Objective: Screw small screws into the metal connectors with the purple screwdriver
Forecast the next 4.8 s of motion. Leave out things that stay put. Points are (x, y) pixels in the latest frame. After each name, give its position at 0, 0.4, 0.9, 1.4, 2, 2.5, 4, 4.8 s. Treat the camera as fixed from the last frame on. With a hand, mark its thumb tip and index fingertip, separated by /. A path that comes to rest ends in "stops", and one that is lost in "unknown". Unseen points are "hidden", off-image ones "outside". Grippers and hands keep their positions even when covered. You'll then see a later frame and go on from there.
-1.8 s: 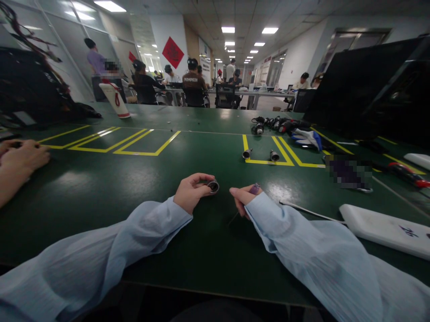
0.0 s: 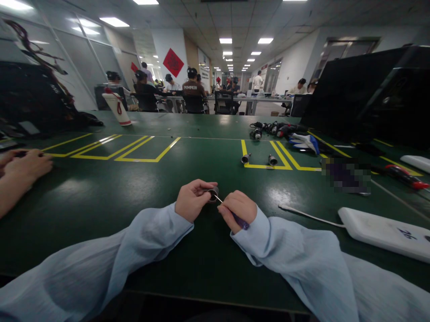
purple screwdriver: (232, 212) (231, 213) (222, 215) (218, 215) (217, 216) (230, 201) (233, 187) (236, 187)
round metal connector: (212, 194) (212, 194) (177, 162) (170, 155) (179, 156) (204, 167) (215, 183) (215, 184)
left hand: (215, 194)/(213, 189) (216, 194)/(214, 189) (179, 161)/(178, 157) (171, 158)/(170, 152) (182, 161)/(181, 152) (211, 173)/(205, 165) (224, 188)/(219, 187) (224, 187)/(220, 188)
right hand: (221, 209)/(220, 214) (220, 210)/(220, 217) (217, 219)/(213, 217) (218, 221)/(210, 218) (218, 222)/(210, 218) (220, 201)/(218, 205) (232, 181)/(230, 187) (234, 179)/(233, 186)

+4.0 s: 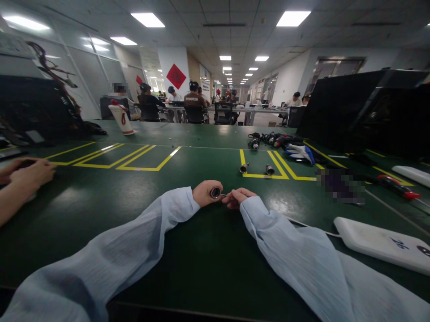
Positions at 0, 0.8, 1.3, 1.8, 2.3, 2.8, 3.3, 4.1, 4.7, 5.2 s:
purple screwdriver: (232, 196) (235, 196) (236, 196) (234, 196) (236, 196) (236, 196) (234, 196) (233, 203) (231, 205) (233, 200)
right hand: (231, 190)/(230, 196) (233, 188)/(232, 195) (234, 190)/(233, 196) (234, 189)/(231, 196) (236, 187)/(235, 195) (236, 188)/(234, 196) (233, 190)/(231, 199) (224, 201)/(222, 207) (220, 206)/(221, 212) (225, 199)/(222, 204)

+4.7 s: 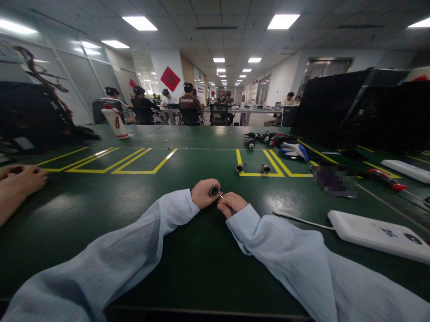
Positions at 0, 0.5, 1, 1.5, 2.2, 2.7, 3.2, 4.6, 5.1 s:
purple screwdriver: (228, 204) (229, 199) (230, 201) (231, 200) (232, 200) (234, 197) (234, 196) stops
round metal connector: (214, 191) (212, 189) (213, 191) (215, 196) (216, 197) (216, 197) (216, 197) (215, 195) (197, 179)
left hand: (222, 194)/(217, 194) (220, 194)/(216, 194) (222, 196)/(217, 195) (225, 202)/(220, 199) (224, 203)/(220, 200) (224, 203)/(220, 200) (225, 205)/(220, 201) (220, 198)/(219, 202) (197, 178)/(200, 181)
right hand: (217, 206)/(218, 211) (221, 198)/(219, 203) (222, 200)/(220, 207) (223, 198)/(220, 204) (224, 197)/(223, 207) (231, 188)/(230, 202) (231, 183)/(235, 197) (234, 187)/(234, 197) (238, 185)/(238, 194)

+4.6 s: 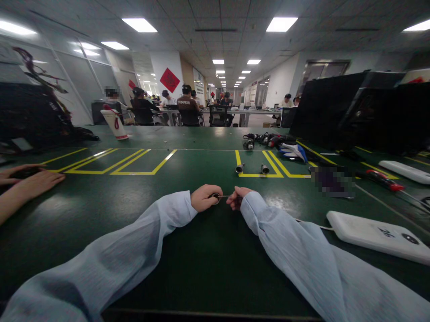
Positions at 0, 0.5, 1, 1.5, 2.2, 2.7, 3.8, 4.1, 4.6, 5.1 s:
purple screwdriver: (232, 197) (232, 194) (232, 195) (231, 195) (231, 196) (240, 194) stops
round metal connector: (214, 196) (197, 180) (154, 167) (156, 168) hidden hidden hidden (198, 192) stops
left hand: (219, 199)/(219, 203) (196, 179)/(199, 182) (155, 169)/(156, 169) (158, 170)/(159, 170) (211, 185)/(210, 186) (230, 210)/(225, 207) (220, 216)/(210, 204) (230, 221)/(219, 207) (218, 207)/(206, 200) (230, 220)/(218, 207)
right hand: (233, 188)/(233, 198) (237, 186)/(237, 195) (235, 187)/(236, 195) (234, 187)/(235, 196) (234, 187)/(235, 196) (242, 183)/(244, 193) (233, 185)/(233, 190) (237, 183)/(237, 189) (231, 189)/(232, 189) (230, 189)/(231, 190)

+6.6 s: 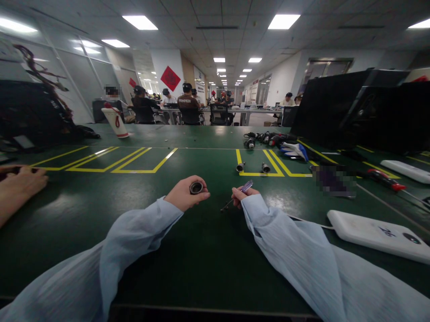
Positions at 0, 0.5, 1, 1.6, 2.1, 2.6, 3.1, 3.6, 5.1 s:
purple screwdriver: (238, 195) (239, 195) (239, 194) (243, 193) (240, 194) (244, 193) stops
round metal connector: (196, 188) (200, 192) (215, 204) (218, 205) (219, 205) (220, 205) (224, 206) (224, 206) (212, 195)
left hand: (212, 195)/(205, 189) (213, 199)/(211, 191) (221, 213)/(222, 198) (220, 213)/(225, 200) (222, 213)/(225, 199) (223, 214)/(226, 200) (227, 213)/(230, 200) (227, 215)/(230, 199) (222, 203)/(218, 191)
right hand: (231, 187)/(232, 197) (230, 190)/(231, 200) (230, 191)/(232, 200) (234, 188)/(236, 196) (232, 189)/(233, 199) (235, 188)/(237, 197) (234, 189)/(236, 199) (242, 184)/(245, 192) (236, 188)/(238, 198)

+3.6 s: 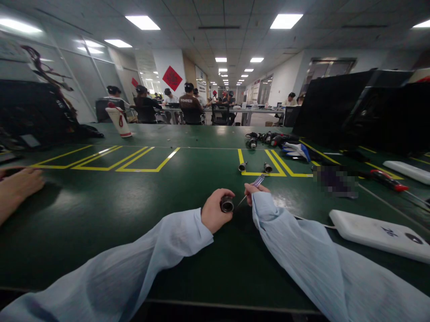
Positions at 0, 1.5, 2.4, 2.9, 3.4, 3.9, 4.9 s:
purple screwdriver: (251, 191) (248, 191) (247, 190) (246, 191) (252, 185) (242, 199) (238, 205)
round metal connector: (227, 204) (215, 194) (220, 196) (220, 196) (217, 191) stops
left hand: (229, 213)/(233, 198) (226, 201)/(221, 189) (232, 202)/(226, 191) (232, 202)/(226, 191) (217, 195)/(218, 183) (221, 195)/(219, 184) (221, 193)/(219, 186)
right hand: (245, 183)/(248, 190) (239, 187)/(241, 196) (240, 183)/(240, 193) (237, 184)/(238, 194) (250, 176)/(249, 185) (232, 197)/(230, 202) (228, 206)/(226, 208)

